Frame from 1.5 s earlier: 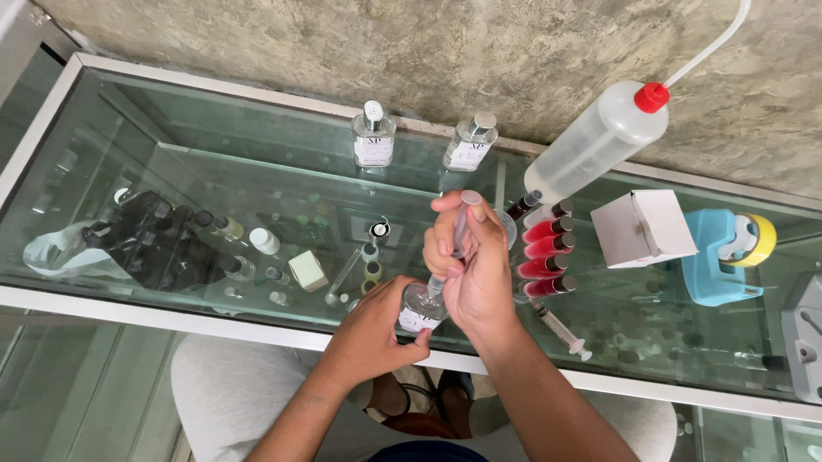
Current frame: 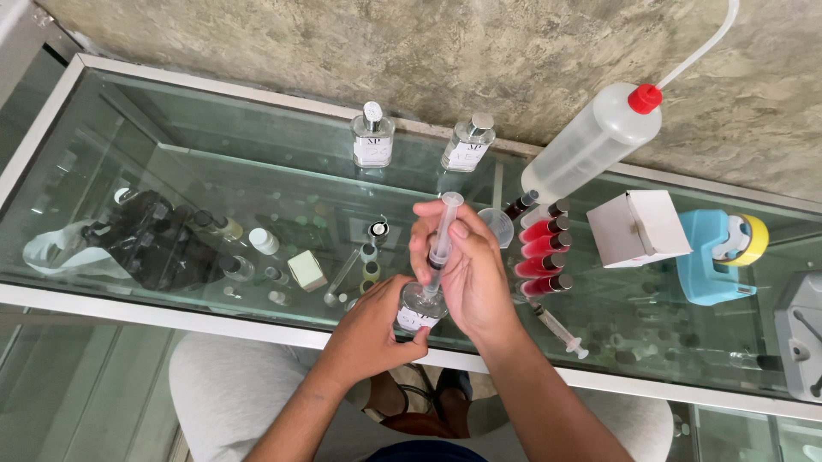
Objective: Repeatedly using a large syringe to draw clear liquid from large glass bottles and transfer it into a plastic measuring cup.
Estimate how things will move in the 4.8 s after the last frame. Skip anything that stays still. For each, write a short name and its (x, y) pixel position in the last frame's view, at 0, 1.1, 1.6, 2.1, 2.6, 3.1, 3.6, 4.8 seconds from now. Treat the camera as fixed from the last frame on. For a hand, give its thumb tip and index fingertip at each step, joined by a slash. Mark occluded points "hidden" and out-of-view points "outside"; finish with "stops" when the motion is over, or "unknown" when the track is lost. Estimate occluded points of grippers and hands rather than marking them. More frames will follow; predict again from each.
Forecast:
large clear syringe with needle: (442, 241) (596, 234) (571, 313) (527, 344) (532, 366) (590, 341) (551, 319) (541, 336)
left hand: (423, 334)/(421, 294) (425, 330)/(419, 289) (425, 322)/(419, 285) (426, 321)/(423, 286) (426, 321)/(422, 287) (425, 322)/(422, 286) (427, 321)/(424, 286) (369, 293)/(398, 275)
right hand: (451, 225)/(417, 215) (617, 267)/(552, 269) (541, 343)/(529, 317) (498, 371)/(489, 360) (502, 380)/(505, 369) (552, 364)/(560, 349) (547, 331)/(525, 318) (478, 332)/(474, 327)

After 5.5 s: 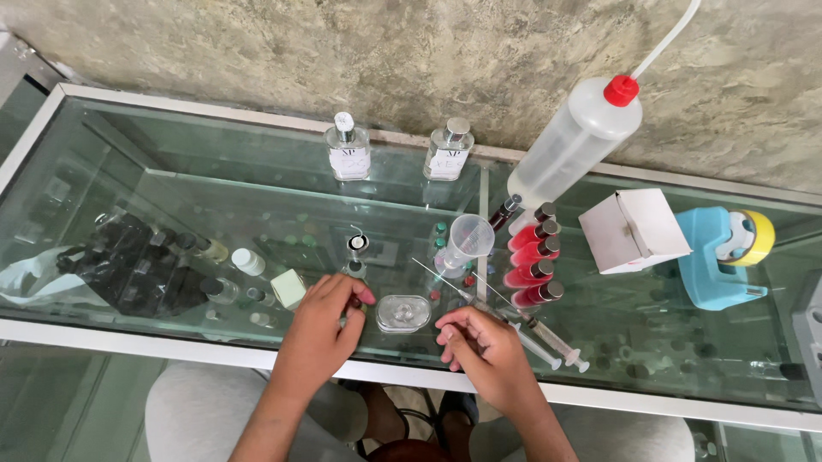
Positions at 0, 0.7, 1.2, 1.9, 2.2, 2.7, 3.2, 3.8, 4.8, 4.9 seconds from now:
silver spray pump cap with tube: (358, 243) (357, 248) (433, 376) (521, 330) (521, 332) (526, 340) (522, 339) (443, 321) (405, 314) (402, 314)
left hand: (352, 312)/(368, 307) (361, 258)/(356, 243) (434, 392)/(425, 367) (399, 339)/(395, 289) (374, 327)/(383, 278) (347, 180)/(333, 140) (341, 225)/(339, 190) (399, 338)/(408, 304) stops
right hand: (447, 333)/(437, 335) (448, 333)/(437, 336) (469, 380)/(460, 341) (538, 346)/(541, 324) (536, 347)/(538, 328) (541, 357)/(544, 335) (537, 357)/(539, 334) (458, 335)/(453, 307) (390, 328)/(397, 314) (405, 329)/(395, 313)

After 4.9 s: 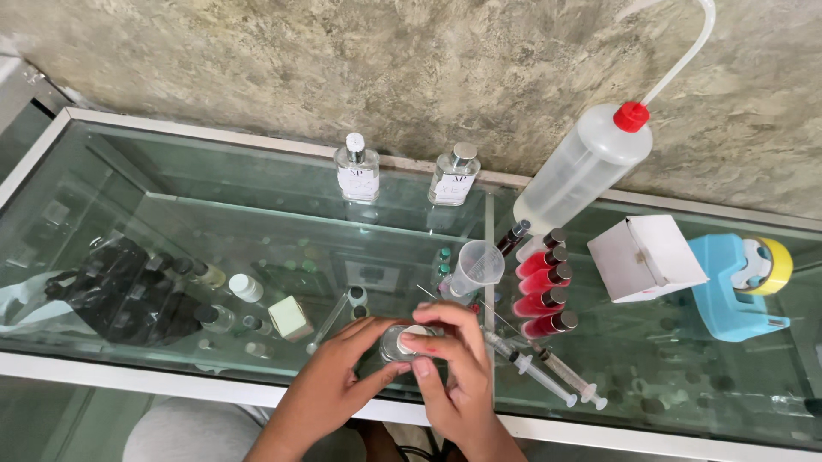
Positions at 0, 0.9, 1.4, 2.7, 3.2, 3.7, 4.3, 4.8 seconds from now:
clear glass perfume bottle: (401, 344) (400, 349) (400, 345) (402, 345) (403, 346) (403, 345) (410, 341) (403, 294)
silver spray pump cap with tube: (412, 340) (414, 346) (412, 339) (412, 338) (415, 340) (416, 340) (416, 336) (404, 287)
left hand: (407, 362)/(416, 329) (408, 363)/(418, 334) (409, 365)/(414, 330) (402, 361)/(416, 329) (406, 361)/(411, 335) (404, 361)/(409, 330) (411, 359)/(416, 325) (402, 308)/(403, 282)
right hand: (416, 356)/(405, 339) (404, 354)/(405, 338) (421, 354)/(407, 339) (398, 354)/(424, 339) (400, 352)/(425, 349) (401, 349)/(427, 358) (444, 403)/(447, 359) (443, 395)/(437, 368)

